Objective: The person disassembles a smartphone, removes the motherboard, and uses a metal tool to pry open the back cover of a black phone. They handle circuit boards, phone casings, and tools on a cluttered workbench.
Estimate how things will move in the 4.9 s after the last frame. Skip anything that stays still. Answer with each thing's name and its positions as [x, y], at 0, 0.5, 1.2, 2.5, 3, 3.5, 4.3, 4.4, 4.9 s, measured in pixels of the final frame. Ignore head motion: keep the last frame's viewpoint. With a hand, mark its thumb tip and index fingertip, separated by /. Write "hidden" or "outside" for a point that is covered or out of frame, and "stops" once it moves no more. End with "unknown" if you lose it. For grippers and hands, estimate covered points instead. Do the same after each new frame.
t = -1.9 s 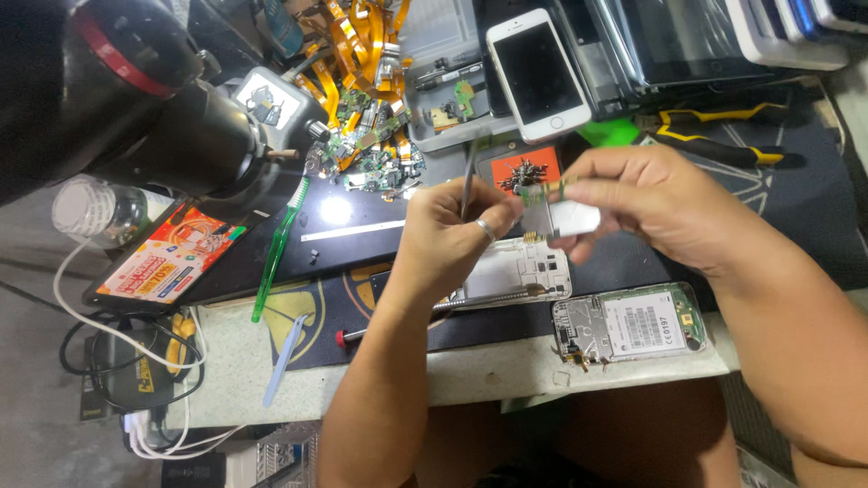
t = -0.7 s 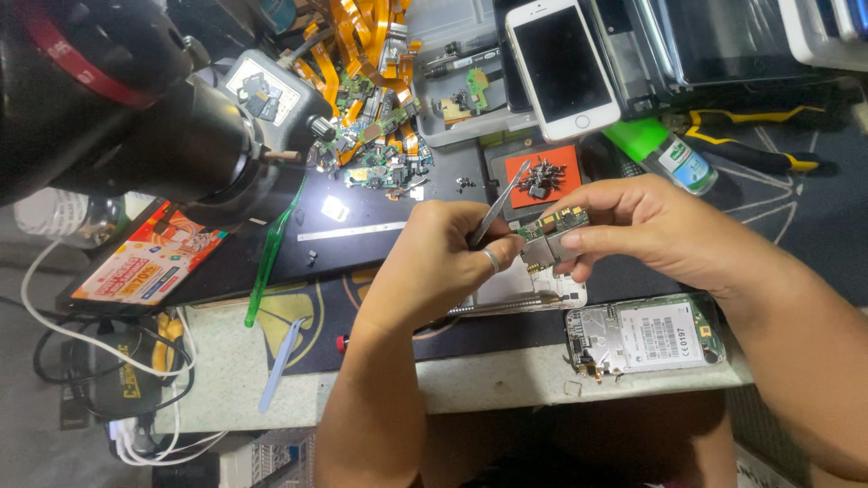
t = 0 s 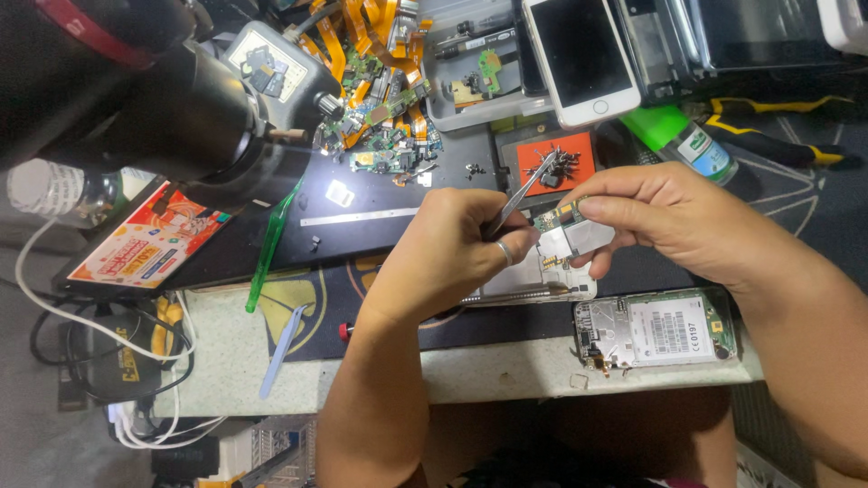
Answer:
small green motherboard: [570, 232] [564, 244] [568, 228] [565, 206] [565, 206] [560, 207] [567, 207] [563, 215] [342, 261]
metal tweezers: [519, 194] [526, 186] [507, 180] [491, 174] [489, 169] [488, 171] [562, 216] [560, 241] [308, 270]
left hand: [532, 240]/[525, 236] [534, 224]/[523, 225] [528, 203]/[518, 195] [525, 207]/[540, 190] [520, 201]/[535, 186] [512, 204]/[530, 187] [546, 249]/[542, 190] [536, 277]/[533, 214] [344, 296]/[322, 247]
right hand: [589, 207]/[556, 216] [574, 219]/[548, 225] [602, 209]/[568, 206] [606, 188]/[599, 177] [614, 189]/[598, 178] [617, 194]/[593, 182] [590, 213]/[587, 185] [584, 228]/[581, 197] [563, 249]/[557, 234]

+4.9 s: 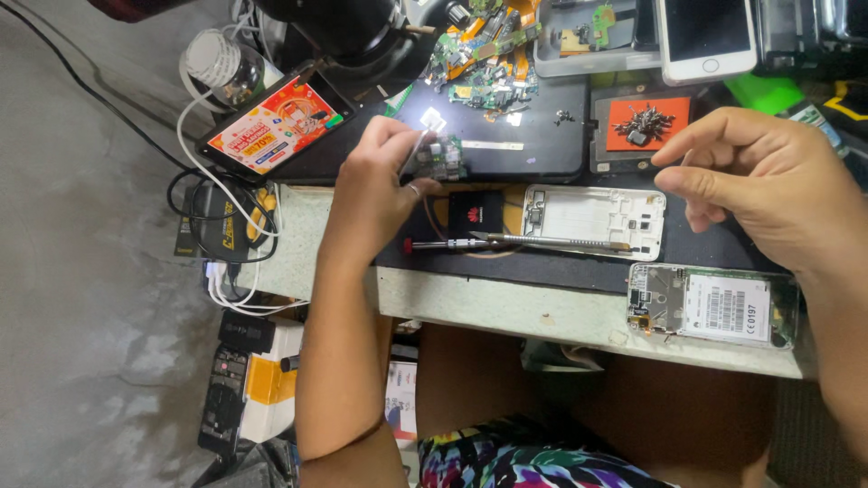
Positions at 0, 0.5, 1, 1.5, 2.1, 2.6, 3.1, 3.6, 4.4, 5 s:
small green motherboard: [439, 159] [446, 142] [445, 125] stops
metal tweezers: [412, 152] [408, 139] [379, 160] [358, 144] [568, 347] [624, 352] [612, 319] outside [535, 35] [548, 47]
white phone with exposed back and barcode label: [712, 305] [712, 305] [712, 305] [712, 305] [712, 305] [716, 286] [738, 265] [681, 14] [679, 54] [705, 54]
left hand: [436, 186]/[431, 133] [427, 168]/[417, 118] [401, 164]/[390, 160] [378, 149]/[369, 148] [644, 307]/[600, 261] [634, 310]/[629, 296] [633, 276]/[628, 255] [590, 48]/[561, 25] [573, 80]/[582, 44] [588, 81]/[595, 50]
right hand: [665, 177]/[662, 162] [665, 178]/[659, 164] [669, 163]/[661, 159] [665, 164]/[657, 162] [780, 130]/[795, 141] [746, 335]/[776, 262] [744, 310]/[786, 257] [715, 58]/outside [767, 61]/outside [782, 38]/outside

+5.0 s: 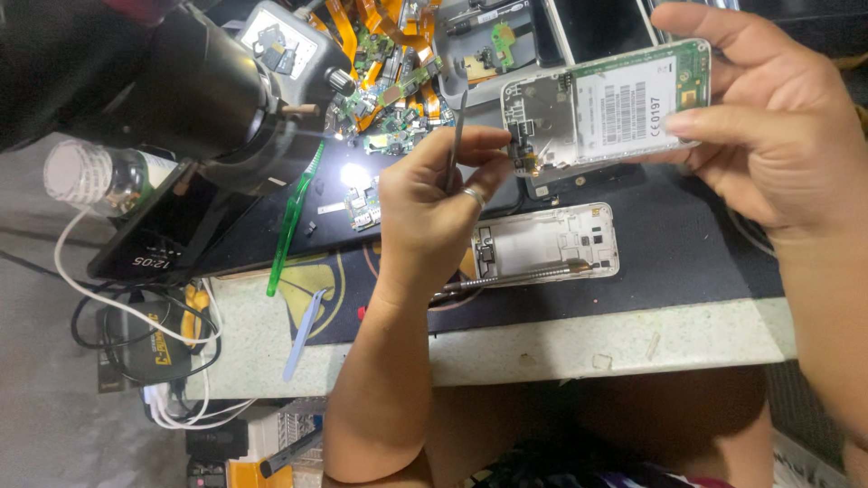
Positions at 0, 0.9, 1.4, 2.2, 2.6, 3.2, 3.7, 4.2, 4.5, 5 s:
metal tweezers: [456, 142] [517, 226] [534, 220] [574, 239] [402, 290] [280, 244] [200, 164] [206, 162] [206, 161] [132, 257]
white phone with exposed back and barcode label: [606, 108] [653, 69] [596, 158] [567, 167] [563, 180] stops
left hand: [504, 167]/[502, 138] [554, 214]/[554, 216] [565, 187]/[570, 179] [557, 217]/[571, 206] [388, 248]/[401, 242] [300, 237]/[292, 232] [240, 188]/[187, 166] [244, 187]/[192, 175] [243, 186]/[193, 174] [205, 240]/[174, 260]
right hand: [673, 113]/[654, 21] [701, 85]/outside [613, 182]/[594, 164] [608, 188]/[595, 177] [599, 171]/[580, 166] stops

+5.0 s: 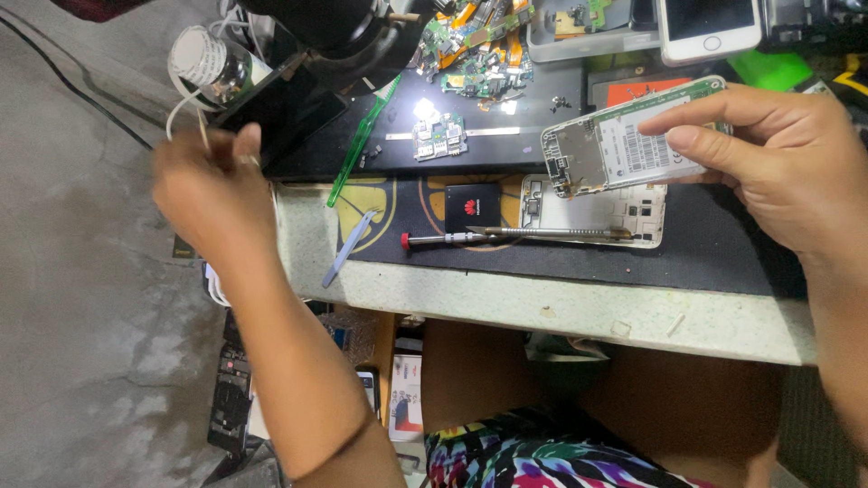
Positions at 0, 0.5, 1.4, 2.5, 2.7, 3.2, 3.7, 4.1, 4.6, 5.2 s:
metal tweezers: [205, 133] [548, 66] [522, 43] [531, 81] [547, 79] [535, 79] [531, 91] [534, 87] [558, 96] [595, 113]
white phone with exposed back and barcode label: [636, 138] [672, 83] [668, 92] [684, 71] [685, 71] [690, 70] [694, 74] [686, 78] [702, 63] [721, 63]
left hand: [269, 134]/[239, 145] [582, 53]/[564, 44] [571, 72]/[580, 73] [600, 105]/[601, 59] [604, 113]/[591, 57] [583, 111]/[599, 60] [568, 109]/[589, 63] [574, 100]/[598, 63] [588, 87]/[606, 47] [604, 116]/[629, 88]
right hand: [672, 136]/[652, 128] [707, 84]/outside [718, 88]/[737, 34] [739, 62]/[761, 11] [740, 63]/[763, 12] [748, 61]/[771, 7] [752, 68]/[789, 5] [749, 63]/[764, 14] [759, 58]/[784, 0] outside/[807, 0]

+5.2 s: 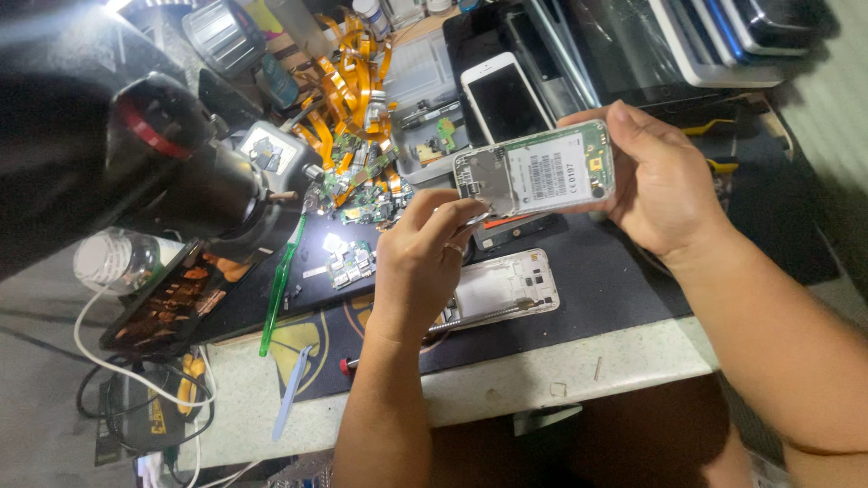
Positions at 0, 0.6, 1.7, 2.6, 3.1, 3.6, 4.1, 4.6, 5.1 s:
metal tweezers: [465, 225] [423, 221] [391, 210] [389, 206] [418, 217] [419, 227] [429, 225] [416, 232] [431, 243]
white phone with exposed back and barcode label: [534, 174] [532, 174] [496, 191] [527, 229] [691, 289] [817, 258] [811, 256] [758, 264] [758, 264]
left hand: [473, 224]/[481, 205] [441, 204]/[450, 183] [440, 222]/[441, 186] [452, 210]/[450, 200] [489, 238]/[487, 207] [486, 238]/[486, 215] [491, 240]/[493, 219] [474, 236]/[476, 222] [478, 254]/[484, 240]
right hand: [616, 105]/[569, 125] [620, 121]/[549, 154] [571, 142]/[557, 178] [526, 271]/[559, 149] [647, 313]/[698, 252] [777, 282]/[795, 265] [771, 276]/[782, 260] [715, 100]/[733, 64] [553, 226]/[547, 189]

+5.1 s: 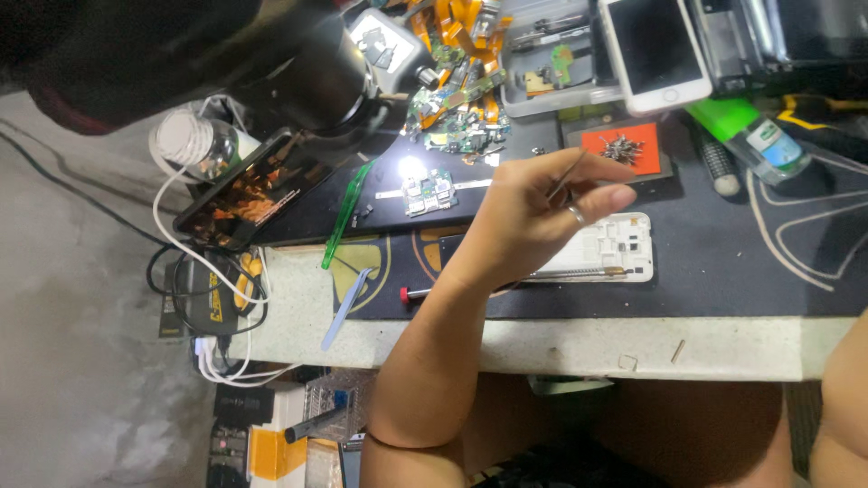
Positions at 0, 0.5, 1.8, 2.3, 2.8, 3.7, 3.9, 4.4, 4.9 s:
metal tweezers: [566, 176] [541, 153] [496, 139] [496, 138] [512, 158] [555, 182] [570, 228] [608, 256] [593, 256]
black smartphone: hidden hidden [603, 128] [613, 129] [626, 131] [719, 74] [734, 65] [730, 65] [736, 72]
left hand: [627, 196]/[628, 183] [608, 166]/[616, 154] [551, 127]/[552, 146] [551, 132]/[566, 127] [581, 142]/[592, 128] [605, 173]/[608, 167] [647, 183]/[640, 169] [669, 209]/[666, 197] [657, 206]/[604, 219]
right hand: [701, 185]/[707, 140] [671, 228]/[665, 184] [651, 174]/[643, 114] [632, 180]/[645, 106] [611, 221]/[670, 85] [798, 60]/[661, 82] [803, 66]/[699, 68] [802, 68]/[701, 64] [791, 80]/[722, 52]

